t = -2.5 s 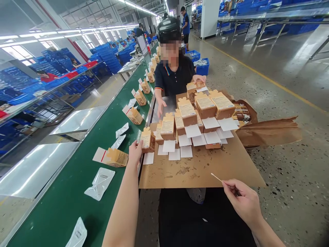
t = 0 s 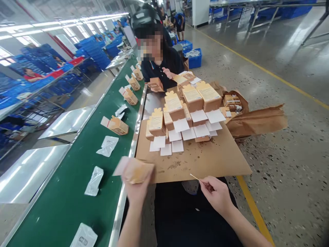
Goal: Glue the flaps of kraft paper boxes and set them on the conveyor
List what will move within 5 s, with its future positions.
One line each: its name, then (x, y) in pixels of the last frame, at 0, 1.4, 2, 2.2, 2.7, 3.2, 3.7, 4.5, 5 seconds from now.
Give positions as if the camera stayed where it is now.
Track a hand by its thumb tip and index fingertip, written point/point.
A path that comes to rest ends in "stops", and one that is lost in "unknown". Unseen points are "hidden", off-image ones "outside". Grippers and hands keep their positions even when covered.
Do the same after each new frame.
thin glue applicator stick: (196, 178) (212, 138) (207, 157) (179, 178) (186, 175) (192, 177) (196, 171) (205, 164) (218, 144)
kraft paper box: (138, 171) (126, 104) stops
kraft paper box: hidden (125, 140) (155, 164) (154, 163) (159, 167) (164, 171) (109, 169) (110, 143) (110, 143)
kraft paper box: hidden hidden hidden hidden hidden hidden (163, 111) (164, 111) (142, 149)
left hand: (149, 170)/(132, 168) (126, 147)/(128, 141) (158, 169)/(151, 163) (159, 170)/(152, 163) unknown
right hand: (201, 179)/(201, 189) (216, 140)/(215, 145) (210, 160)/(209, 165) (185, 180)/(186, 188) (191, 176)/(190, 184) (198, 180)/(197, 187) (201, 174)/(201, 181) (211, 168)/(209, 174) (223, 147)/(222, 152)

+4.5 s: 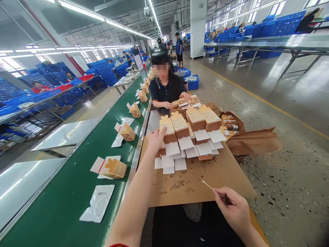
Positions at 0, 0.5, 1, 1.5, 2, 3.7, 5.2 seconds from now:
thin glue applicator stick: (209, 186) (220, 164) (216, 155) (179, 200) (193, 193) (222, 168) (182, 195)
kraft paper box: (168, 129) (147, 166) (150, 185) (154, 184) (164, 187) (128, 134) (128, 134)
left hand: (164, 128)/(161, 132) (142, 175)/(140, 160) (155, 191)/(147, 184) (161, 190)/(148, 181) (171, 197)/(152, 190) unknown
right hand: (215, 190)/(213, 198) (225, 167)/(224, 173) (219, 159)/(219, 163) (182, 201)/(183, 212) (197, 196)/(197, 205) (223, 170)/(223, 177) (188, 199)/(187, 209)

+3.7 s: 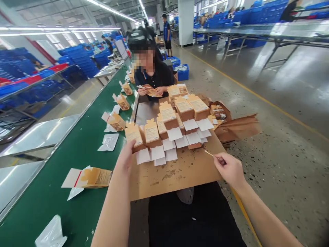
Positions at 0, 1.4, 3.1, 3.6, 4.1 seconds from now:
thin glue applicator stick: (210, 154) (175, 183) (193, 183) (202, 176) (213, 157)
kraft paper box: hidden (152, 176) (80, 198) (117, 151) (117, 151)
right hand: (211, 156)/(212, 162) (181, 185)/(180, 194) (196, 184)/(199, 191) (205, 177)/(208, 183) (215, 159)/(215, 164)

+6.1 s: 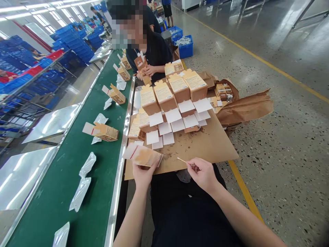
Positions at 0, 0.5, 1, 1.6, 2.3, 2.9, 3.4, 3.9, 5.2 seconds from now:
thin glue applicator stick: (182, 161) (186, 159) (182, 160) (202, 155) (206, 128) (195, 151) (170, 161) (182, 163) (211, 153)
kraft paper box: (147, 157) (92, 179) (97, 168) (111, 90) stops
kraft paper box: (135, 127) (135, 127) (135, 127) (137, 128) (136, 157) (147, 154) (148, 155) (152, 157) (104, 120)
left hand: (154, 159)/(141, 155) (110, 173)/(92, 179) (116, 165)/(97, 170) (135, 128)/(134, 129) (145, 160)/(138, 152) (156, 158)/(147, 154) (158, 159)/(146, 154) (162, 161)/(146, 155) unknown
right hand: (189, 162)/(189, 170) (190, 161)/(192, 166) (185, 161)/(188, 167) (205, 158)/(207, 162) (209, 130)/(210, 134) (199, 153)/(198, 157) (175, 163)/(176, 170) (187, 165)/(187, 173) (214, 155)/(215, 160)

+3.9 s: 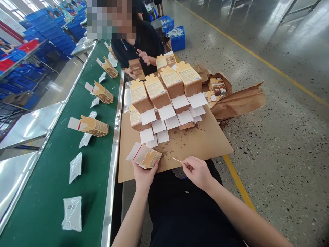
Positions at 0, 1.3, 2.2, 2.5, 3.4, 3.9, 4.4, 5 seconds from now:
thin glue applicator stick: (178, 161) (206, 149) (203, 123) (178, 156) (179, 164) (184, 158) (196, 151) (210, 132)
kraft paper box: (147, 156) (85, 95) stops
kraft paper box: hidden hidden (125, 158) (127, 158) (142, 160) (79, 179) (59, 163) (59, 163)
kraft paper box: hidden hidden hidden hidden (125, 124) (125, 124) (125, 124) (121, 158)
right hand: (183, 162)/(183, 170) (209, 150)/(210, 155) (206, 126)/(206, 130) (184, 156)/(183, 162) (184, 165)/(185, 172) (187, 159)/(189, 165) (199, 152)/(200, 157) (212, 133)/(213, 140)

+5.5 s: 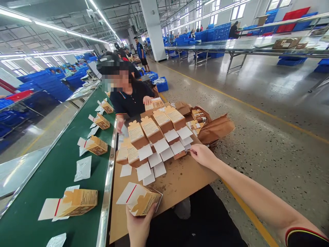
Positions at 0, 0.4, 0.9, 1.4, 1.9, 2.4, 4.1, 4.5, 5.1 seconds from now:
thin glue applicator stick: (188, 150) (189, 150) (163, 206) (179, 195) (182, 197) (182, 193) hidden (196, 156) (186, 151)
kraft paper box: (129, 201) (142, 198) (142, 195) (146, 199) (138, 201) outside (72, 205) stops
kraft paper box: hidden hidden hidden hidden hidden (115, 154) (93, 164) (126, 205) (139, 198)
right hand: (193, 152)/(194, 157) (195, 152)/(196, 157) (166, 207)/(168, 215) (184, 196)/(186, 205) (189, 198)/(191, 208) (187, 194)/(190, 200) unknown

